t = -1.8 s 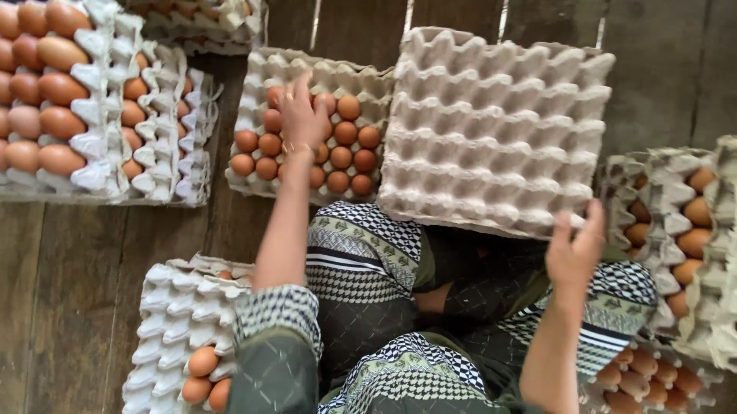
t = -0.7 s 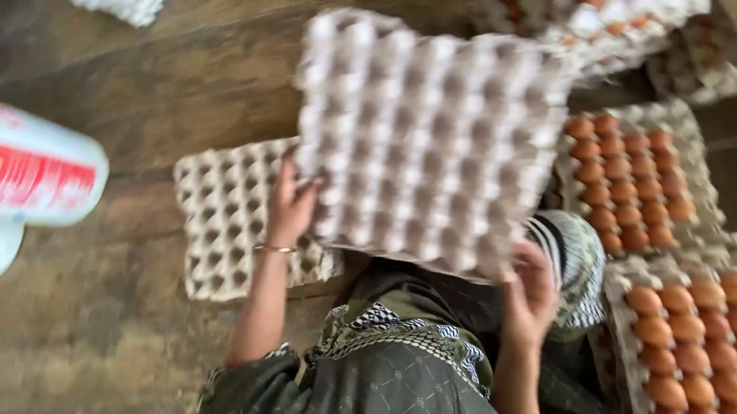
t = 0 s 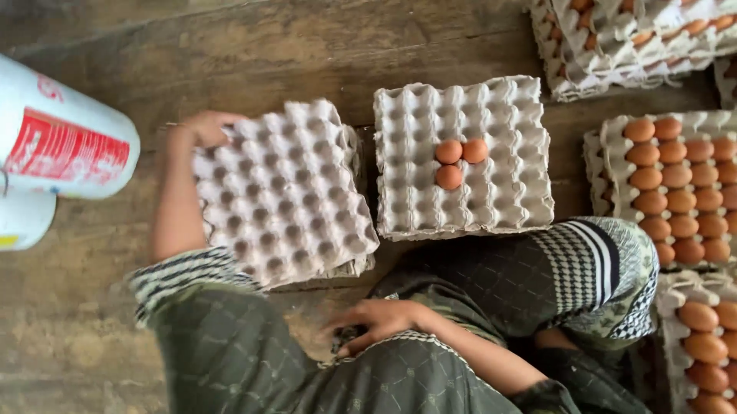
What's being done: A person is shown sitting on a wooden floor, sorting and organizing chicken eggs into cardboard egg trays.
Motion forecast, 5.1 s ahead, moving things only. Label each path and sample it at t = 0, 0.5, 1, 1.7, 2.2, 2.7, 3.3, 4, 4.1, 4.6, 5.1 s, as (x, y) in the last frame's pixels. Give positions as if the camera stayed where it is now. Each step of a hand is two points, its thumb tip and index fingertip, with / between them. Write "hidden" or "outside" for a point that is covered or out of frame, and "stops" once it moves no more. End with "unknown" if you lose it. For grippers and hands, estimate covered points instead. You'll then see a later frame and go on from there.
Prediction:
empty cardboard egg tray: (286, 193) (299, 199) (350, 150) stops
brown egg: hidden hidden hidden (692, 320) (692, 320) (692, 320) (687, 292) (668, 295) (663, 295) (648, 304) (673, 314)
brown egg: hidden hidden hidden (669, 375) (669, 375) (669, 375) (669, 375) outside (678, 411) (602, 350) (613, 320)
left hand: (221, 144)/(247, 120) (266, 144)/(281, 120) (386, 135)/(414, 99) (668, 349)/(721, 335) (694, 359)/outside (720, 348)/outside (704, 306)/(716, 292) (713, 277)/(699, 294) (704, 298)/(698, 296) (692, 284)/(683, 294) (697, 281)/(710, 279)
right hand: (346, 355)/(324, 336) (388, 337)/(374, 302) (498, 331)/(493, 290) outside outside outside outside outside outside (695, 371)/(662, 359) (692, 320)/(693, 317)

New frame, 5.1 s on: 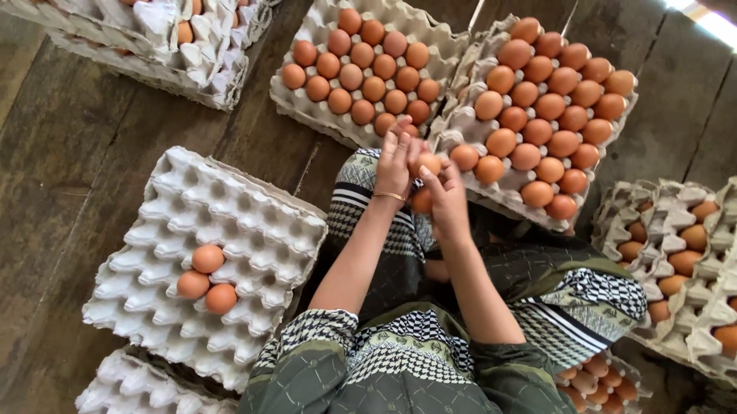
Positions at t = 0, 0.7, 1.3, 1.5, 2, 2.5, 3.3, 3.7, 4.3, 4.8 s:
brown egg: (427, 164) (430, 66) (437, 70) stops
brown egg: (423, 200) (364, 103) (317, 25) (315, 34) stops
brown egg: (488, 105) (488, 105) (488, 105) (488, 105) (488, 105) (525, 128) (470, 169) (446, 48) (424, 31) (429, 37)
brown egg: (464, 156) (464, 156) (464, 156) (464, 156) (464, 156) (461, 159) (415, 144) (400, 128) (395, 115) (441, 62)
left hand: (405, 132)/(410, 117) (405, 121)/(390, 110) (397, 108)/(382, 98) (399, 109)/(385, 98) (417, 124)/(411, 113) (462, 185)/(475, 146) (427, 145)/(421, 128) (391, 108)/(400, 112) (377, 110)/(386, 102) (412, 117)/(407, 109)
right hand: (426, 168)/(430, 158) (434, 52)/(435, 49) (313, 29)/outside (313, 34)/outside (463, 105)/(482, 75) (509, 130)/(546, 112) (474, 135)/(464, 148) (439, 56)/(452, 35) (414, 26)/(429, 15) (432, 87)/(450, 59)

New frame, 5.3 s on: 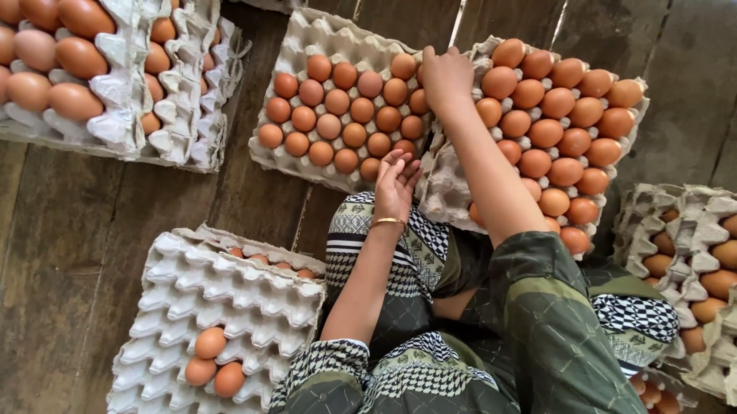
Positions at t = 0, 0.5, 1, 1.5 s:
brown egg: (515, 123) (515, 127) (515, 144) (496, 156)
right hand: (432, 62)/(437, 60) (512, 122)/(540, 130) (521, 152)/(527, 118) (508, 163)/(509, 142)

